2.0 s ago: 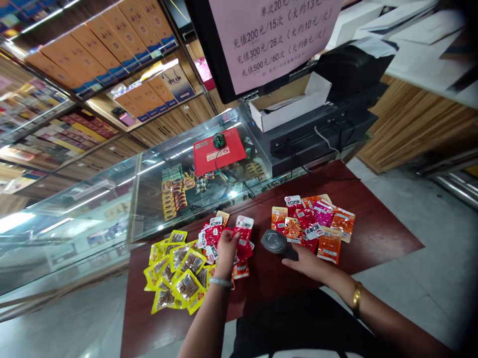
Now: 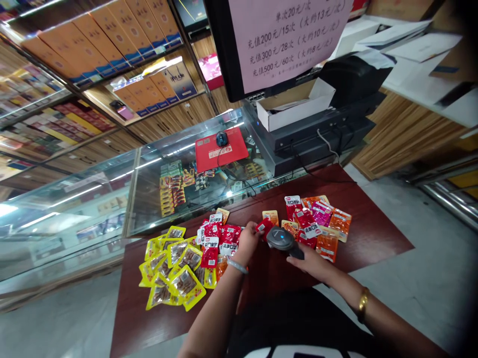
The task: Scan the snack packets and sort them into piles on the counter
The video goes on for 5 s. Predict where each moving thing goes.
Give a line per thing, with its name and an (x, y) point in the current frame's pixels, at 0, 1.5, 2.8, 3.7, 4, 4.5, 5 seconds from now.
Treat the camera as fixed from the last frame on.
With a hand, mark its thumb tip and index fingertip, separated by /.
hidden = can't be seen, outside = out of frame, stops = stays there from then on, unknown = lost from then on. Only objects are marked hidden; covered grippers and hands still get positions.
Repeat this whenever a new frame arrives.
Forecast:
handheld barcode scanner: (283, 241) (284, 237) (300, 246) (290, 245) (287, 245) (288, 253) (321, 242)
orange snack packet: (270, 217) (255, 233) (221, 247) (221, 247) (221, 247) hidden hidden
orange snack packet: (290, 228) (290, 228) (270, 230) (263, 236) (261, 238) (225, 239) (225, 238)
left hand: (262, 231)/(259, 229) (253, 246)/(246, 238) (271, 229)/(270, 222) (255, 235)/(257, 248) (253, 237)/(255, 251) (233, 249)/(239, 256) (309, 226)/(299, 227)
right hand: (287, 258)/(283, 244) (287, 255)/(284, 244) (302, 263)/(300, 250) unknown

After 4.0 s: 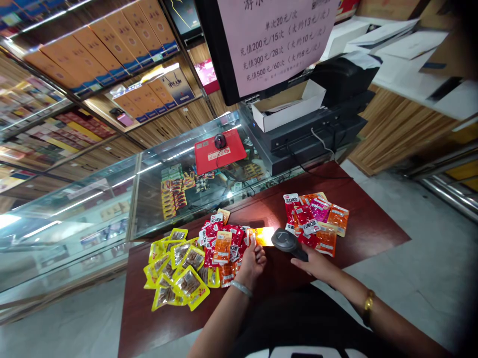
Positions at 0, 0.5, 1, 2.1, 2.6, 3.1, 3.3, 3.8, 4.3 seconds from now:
handheld barcode scanner: (287, 242) (288, 250) (320, 238) (310, 228) (284, 241) (316, 242) (319, 239) (292, 236) (309, 241)
orange snack packet: (261, 237) (227, 239) stops
red snack packet: hidden hidden hidden (284, 227) (246, 237) (247, 244) (247, 244) hidden hidden
orange snack packet: hidden hidden hidden hidden (298, 218) (298, 218) (294, 216) (267, 233) (263, 223)
left hand: (253, 236)/(256, 249) (235, 248)/(241, 255) (308, 222)/(298, 225) (283, 228)/(282, 227) (244, 243)/(240, 240) (300, 224)/(288, 217) (294, 224)/(287, 221) (262, 243)/(257, 242) (292, 225)/(283, 217)
right hand: (292, 260)/(289, 250) (291, 269)/(290, 254) (324, 257)/(319, 245) (311, 245)/(310, 235) (289, 259)/(287, 248) (317, 259)/(314, 248) (319, 256)/(316, 244) (296, 254)/(294, 242) (312, 257)/(309, 247)

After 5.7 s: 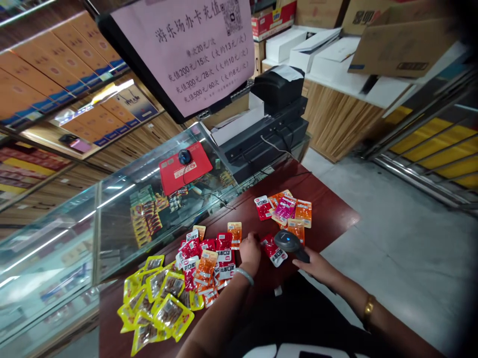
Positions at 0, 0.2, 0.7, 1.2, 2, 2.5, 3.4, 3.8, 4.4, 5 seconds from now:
handheld barcode scanner: (290, 244) (286, 243) (280, 245) (260, 252) (287, 240) (267, 242) (296, 237) (272, 244) (304, 256) (299, 243)
red snack packet: (273, 250) (274, 253) (250, 243) (230, 245) hidden hidden hidden hidden hidden hidden
red snack packet: (263, 207) (263, 207) (263, 207) (263, 207) (260, 209) (239, 229) (225, 217) stops
magenta snack packet: (285, 208) (285, 208) (285, 208) (285, 208) (285, 208) (285, 208) (274, 211) (250, 225) (221, 229) (221, 229)
orange snack packet: (296, 230) (296, 230) (296, 230) (296, 230) (296, 230) (296, 230) (296, 230) (296, 230) (296, 230) (280, 230)
left hand: (261, 243)/(257, 237) (272, 252)/(262, 234) (254, 240)/(252, 246) (233, 246)/(238, 249) (262, 205)/(254, 203) (236, 223)/(232, 226) (269, 210)/(267, 213) (243, 223)/(243, 228) (288, 237)/(282, 231) (276, 243)/(271, 240)
right hand: (293, 259)/(291, 248) (289, 260)/(287, 250) (285, 262)/(283, 250) (266, 271)/(263, 257) (290, 254)/(288, 246) (272, 259)/(269, 247) (298, 253)/(295, 242) (277, 261)/(274, 249) (309, 275)/(304, 263) (301, 258)/(300, 248)

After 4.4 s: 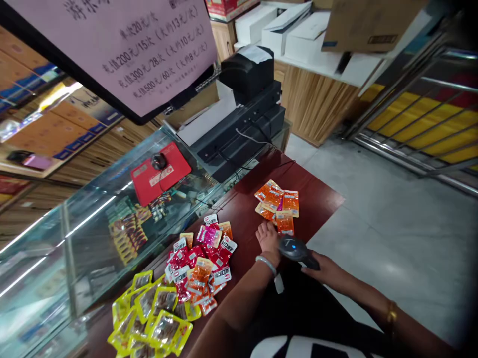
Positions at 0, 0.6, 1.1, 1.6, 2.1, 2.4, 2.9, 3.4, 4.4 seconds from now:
handheld barcode scanner: (294, 250) (288, 237) (274, 240) (285, 239) (260, 244) (272, 240) (290, 238) (286, 241) (262, 245)
orange snack packet: (285, 224) (270, 225) (263, 238) (258, 250) (252, 262) stops
orange snack packet: (266, 211) (266, 211) (266, 211) (264, 215) (238, 234) (233, 253) hidden hidden hidden
orange snack packet: (273, 199) (273, 199) (273, 199) (273, 199) (273, 199) (273, 199) (273, 199) (261, 211) (230, 240)
left hand: (278, 232)/(272, 225) (266, 239)/(261, 237) (234, 241)/(227, 235) (252, 214)/(253, 214) (226, 241)/(229, 240) (225, 229)/(223, 224) (267, 208)/(266, 207) unknown
right hand: (300, 268)/(296, 256) (291, 253)/(289, 242) (279, 258)/(276, 244) (288, 255)/(286, 243) (266, 262)/(263, 248) (277, 257)/(275, 245) (293, 254)/(291, 246) (289, 256)/(287, 245) (268, 262)/(265, 249)

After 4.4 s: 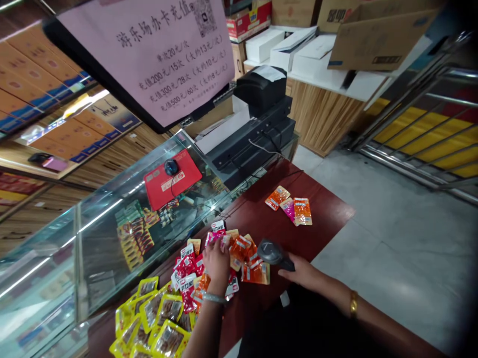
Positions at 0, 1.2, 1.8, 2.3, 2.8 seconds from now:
handheld barcode scanner: (273, 255) (276, 236) (306, 245) (291, 245) (272, 255)
orange snack packet: (277, 198) (254, 235) (234, 231) stops
magenta snack packet: (288, 209) (288, 209) (293, 204) (270, 226) (246, 243)
left hand: (231, 240)/(228, 237) (251, 247)/(244, 240) (293, 210)/(284, 200) (259, 225)/(261, 227) (235, 244)/(236, 242)
right hand: (280, 272)/(276, 259) (279, 253)/(277, 241) (308, 261)/(306, 254) (296, 263)/(292, 250) (279, 275)/(275, 260)

